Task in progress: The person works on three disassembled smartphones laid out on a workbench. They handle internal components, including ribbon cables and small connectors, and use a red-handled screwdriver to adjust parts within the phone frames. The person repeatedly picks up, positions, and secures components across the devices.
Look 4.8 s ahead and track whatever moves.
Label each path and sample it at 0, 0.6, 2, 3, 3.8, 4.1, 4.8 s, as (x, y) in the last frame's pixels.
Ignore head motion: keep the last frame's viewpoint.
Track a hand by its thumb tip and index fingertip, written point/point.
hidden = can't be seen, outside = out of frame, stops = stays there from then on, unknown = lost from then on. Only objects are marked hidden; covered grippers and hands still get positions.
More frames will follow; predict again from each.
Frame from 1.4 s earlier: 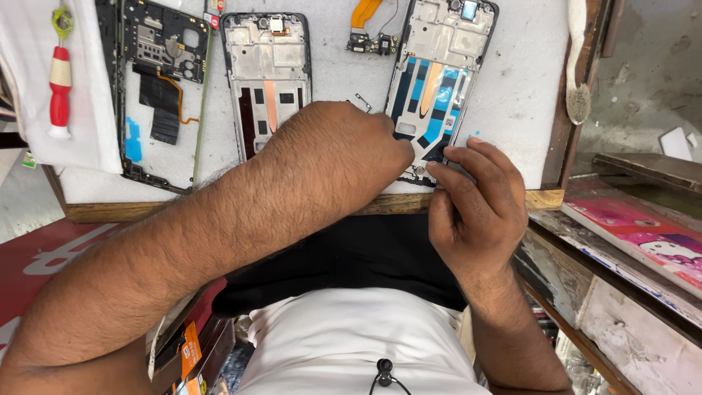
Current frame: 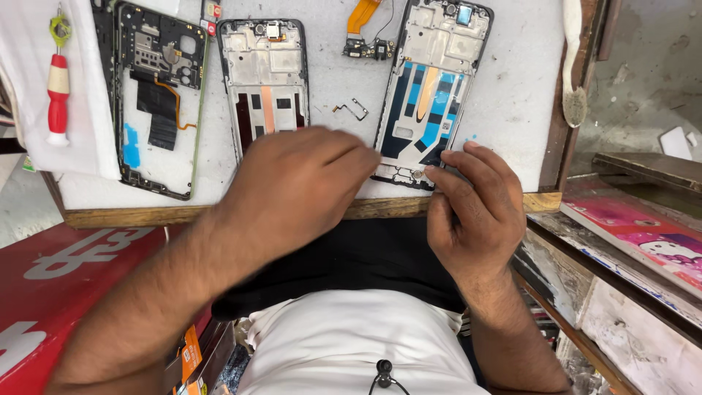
small circuit board with orange ribbon cable: (362, 24) (362, 24) (360, 13) (407, 153) stops
phone frame with blue adhesive strips: (431, 93) (417, 98) (417, 98) (417, 98) (417, 98) (419, 98) (422, 93)
left hand: (362, 175)/(368, 162) (280, 97)/(278, 81) (330, 71)/(339, 53) (384, 197)/(398, 174) (388, 195)/(391, 173) (391, 195)/(391, 171) (389, 199)/(402, 170)
right hand: (445, 184)/(431, 170) (456, 186)/(444, 169) (487, 179)/(475, 173) (451, 197)/(448, 184) (429, 195)/(432, 186) (429, 196)/(433, 185) (428, 203)/(424, 190)

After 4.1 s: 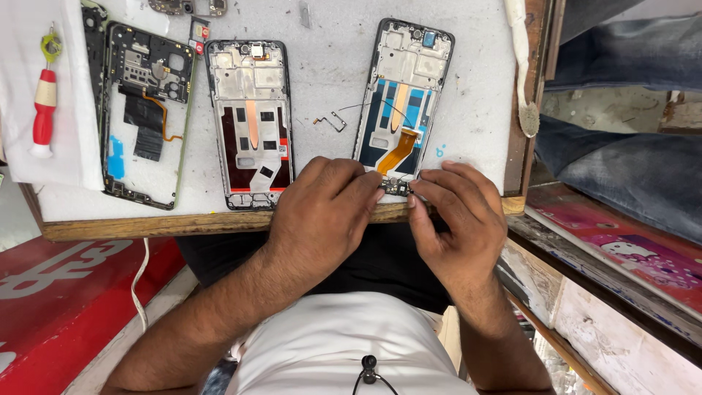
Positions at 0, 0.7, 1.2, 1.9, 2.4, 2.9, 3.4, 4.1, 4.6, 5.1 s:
left hand: (379, 195)/(378, 172) (377, 199)/(388, 172) (373, 193)/(389, 170) (372, 204)/(390, 176) (381, 208)/(398, 181) (379, 213)/(399, 180) (374, 214)/(401, 175) (373, 214)/(398, 178) (371, 213)/(397, 179) (373, 213)/(405, 177)
right hand: (414, 196)/(417, 185) (413, 202)/(408, 190) (412, 209)/(405, 190) (418, 208)/(415, 183) (421, 207)/(415, 187) (423, 207)/(417, 181) (424, 217)/(418, 190) (425, 196)/(423, 162) (428, 188)/(423, 159) (431, 175)/(424, 136)

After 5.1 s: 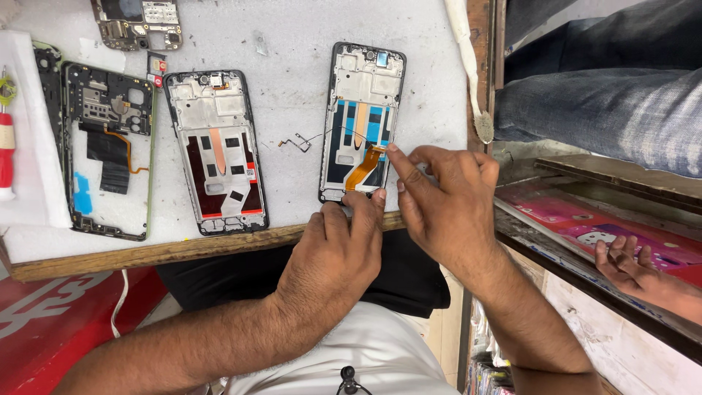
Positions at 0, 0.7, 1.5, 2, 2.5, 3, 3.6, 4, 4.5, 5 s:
left hand: (348, 227)/(376, 190) (345, 229)/(374, 194) (346, 230)/(373, 193) (345, 230)/(374, 195) (344, 230)/(367, 190) (347, 233)/(370, 192) (345, 231)/(366, 190) (347, 232)/(366, 192) (345, 230)/(361, 191) (348, 232)/(369, 191)
right hand: (401, 186)/(389, 150) (420, 123)/(411, 96) (401, 104)/(410, 90) (412, 88)/(420, 65) (393, 204)/(388, 175) (396, 202)/(391, 169) (391, 181)/(389, 143) (391, 201)/(389, 158) (418, 202)/(415, 164) (398, 210)/(388, 175)

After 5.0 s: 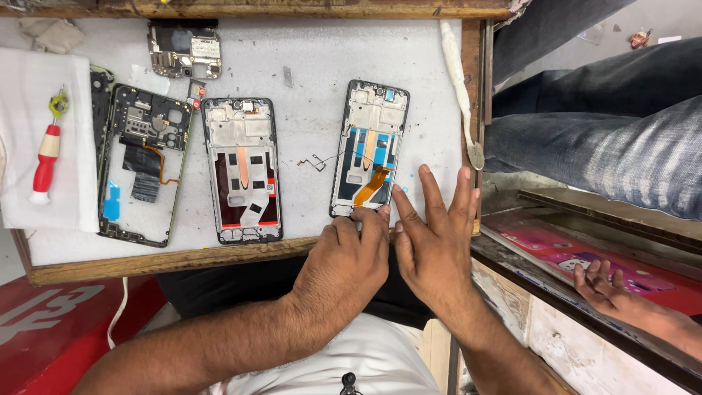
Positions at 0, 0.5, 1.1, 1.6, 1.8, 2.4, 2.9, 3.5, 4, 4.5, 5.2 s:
small circuit board with orange ribbon cable: (369, 191) (369, 192) (375, 190) (369, 190) (369, 190) (369, 190) (369, 190) (368, 191) (365, 191) (365, 189) (374, 178)
left hand: (356, 245)/(377, 207) (357, 245)/(378, 208) (361, 243)/(379, 206) (412, 131)/(419, 118) (400, 131)/(397, 123) (388, 122)/(387, 115) (384, 123)/(380, 114) (367, 222)/(378, 200) (365, 237)/(379, 214) (369, 235)/(376, 218) (377, 229)/(387, 214)
right hand: (401, 226)/(393, 194) (401, 218)/(395, 187) (398, 221)/(392, 196) (390, 225)/(389, 193) (389, 226)/(388, 193) (387, 226)/(386, 190) (390, 229)/(385, 204) (414, 221)/(402, 191) (415, 220)/(402, 195) (415, 197)/(400, 170) (398, 185)/(404, 147)

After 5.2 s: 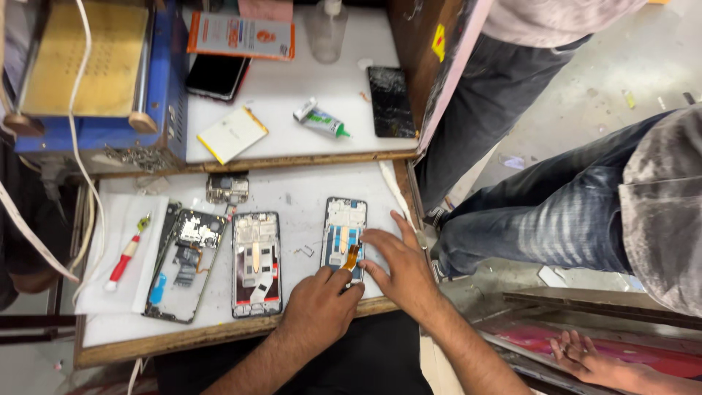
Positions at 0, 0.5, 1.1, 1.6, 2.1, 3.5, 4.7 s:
left hand: (352, 302)/(358, 288) (350, 301)/(355, 285) (350, 301)/(355, 285) (350, 297)/(351, 286) (347, 300)/(351, 281) (339, 297)/(340, 281) (337, 311)/(340, 285)
right hand: (365, 265)/(364, 236) (378, 252)/(373, 234) (383, 255)/(366, 242) (383, 263)/(364, 252) (384, 282)/(365, 262) (372, 296)/(367, 279) (364, 306)/(358, 284)

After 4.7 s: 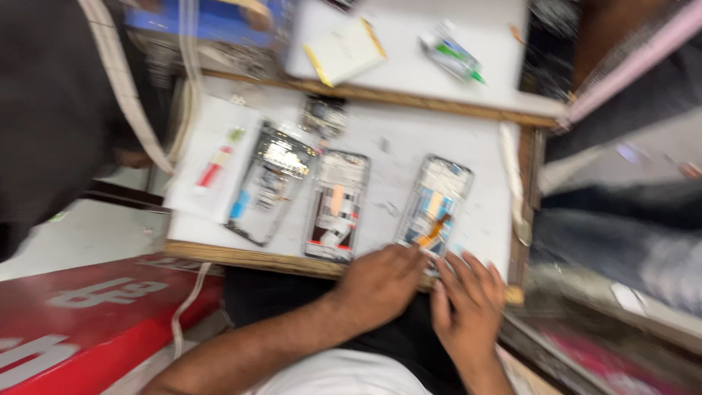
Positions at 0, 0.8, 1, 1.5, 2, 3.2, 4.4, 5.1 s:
small circuit board with orange ribbon cable: (428, 238) (431, 241) (435, 240) (433, 241) (432, 240) (436, 241) (439, 231) (442, 227)
left hand: (411, 282)/(422, 257) (415, 279)/(428, 255) (418, 275)/(429, 252) (418, 278)/(433, 260) (423, 277)/(433, 257) (424, 265)/(431, 248) (437, 262)/(427, 247) (439, 258)/(428, 250)
right hand: (438, 284)/(439, 259) (453, 275)/(449, 251) (452, 267)/(449, 250) (462, 266)/(448, 249) (455, 269)/(449, 256) (448, 280)/(448, 263) stops

